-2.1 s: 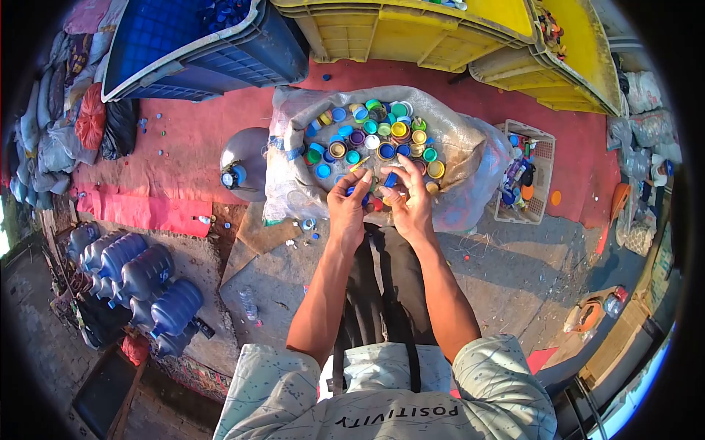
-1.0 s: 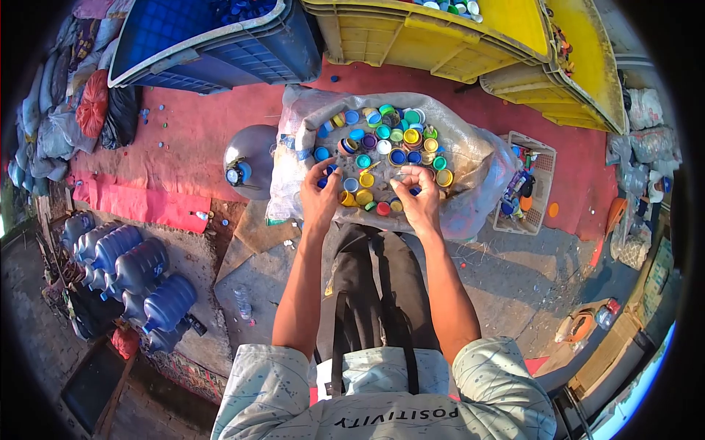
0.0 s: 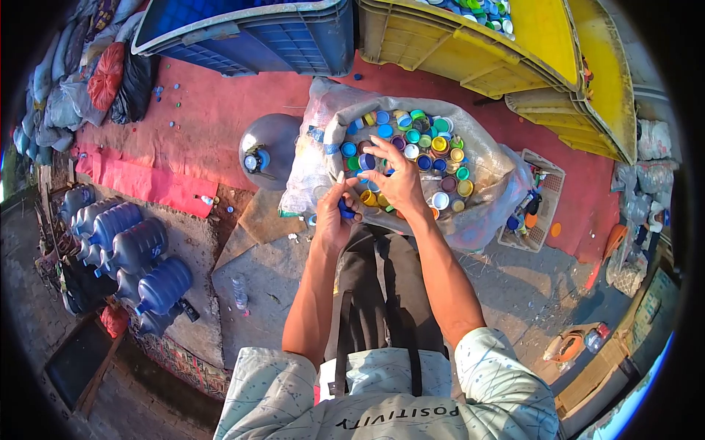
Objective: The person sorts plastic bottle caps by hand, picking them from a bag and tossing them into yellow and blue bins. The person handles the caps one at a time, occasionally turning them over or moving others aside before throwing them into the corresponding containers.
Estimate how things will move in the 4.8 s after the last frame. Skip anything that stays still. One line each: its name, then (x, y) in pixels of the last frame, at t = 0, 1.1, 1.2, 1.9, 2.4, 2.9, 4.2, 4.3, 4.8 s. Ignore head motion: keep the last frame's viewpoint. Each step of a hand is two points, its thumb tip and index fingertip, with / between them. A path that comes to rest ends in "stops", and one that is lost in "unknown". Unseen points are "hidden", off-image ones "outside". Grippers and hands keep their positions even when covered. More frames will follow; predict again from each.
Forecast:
bunch of blue bottle caps: (346, 208) (409, 223) (408, 222) (378, 263) (351, 266) (265, 124) hidden hidden hidden
small bunch of blue bottle caps: hidden (419, 199) (422, 199) (453, 254) (402, 270) (337, 141) hidden hidden hidden
left hand: (341, 179)/(353, 184) (408, 196)/(419, 201) (405, 195)/(417, 204) (387, 245)/(395, 228) (353, 251)/(359, 234) (237, 89)/(274, 92) (379, 213)/(364, 202) (380, 207)/(363, 197) (379, 200)/(357, 197)
right hand: (364, 175)/(374, 138) (415, 206)/(421, 183) (423, 203)/(427, 180) (467, 235)/(451, 232) (410, 250)/(399, 246) (369, 113)/(342, 113) (425, 249)/(431, 236) (427, 248)/(433, 234) (417, 234)/(421, 220)

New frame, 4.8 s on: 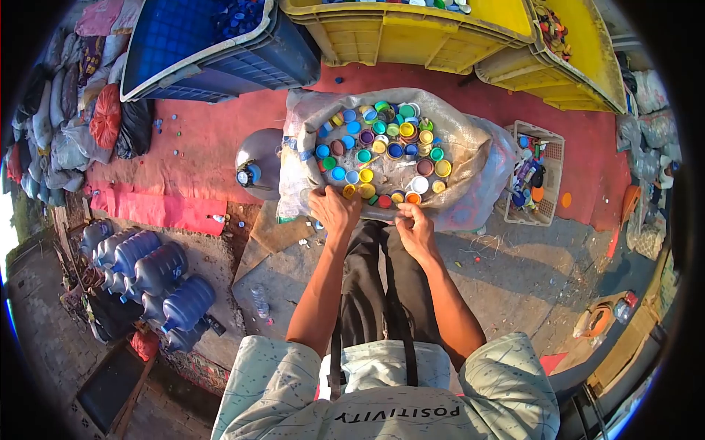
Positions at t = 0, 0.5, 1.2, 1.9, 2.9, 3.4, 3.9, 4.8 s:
bunch of yellow bottle caps: (348, 192) (319, 210) (336, 208) hidden (357, 207) (374, 204) (373, 200) (355, 215)
yellow bottle cap: (366, 175) (366, 175) (382, 168) (433, 213) (410, 197) (418, 196) (425, 195) (440, 146)
dark blue and tan bottle cap: hidden hidden hidden (401, 196) (394, 180) (386, 189) (379, 176) hidden
yellow bottle cap: (443, 168) (443, 168) (443, 168) (443, 168) (443, 168) (443, 168) (443, 168) (427, 138)
left hand: (356, 193)/(336, 194) (307, 201)/(318, 193) (350, 205)/(343, 201) (370, 195)/(364, 183) (350, 193)/(359, 194) (378, 180)/(389, 190) (367, 171)/(378, 179) (348, 192)/(359, 200)
right hand: (397, 220)/(400, 206) (375, 190)/(377, 170) (378, 169)/(383, 157) (416, 204)/(424, 197) (392, 190)/(398, 172) (393, 198)/(392, 178) (410, 185)/(417, 184) (425, 141)/(428, 126)

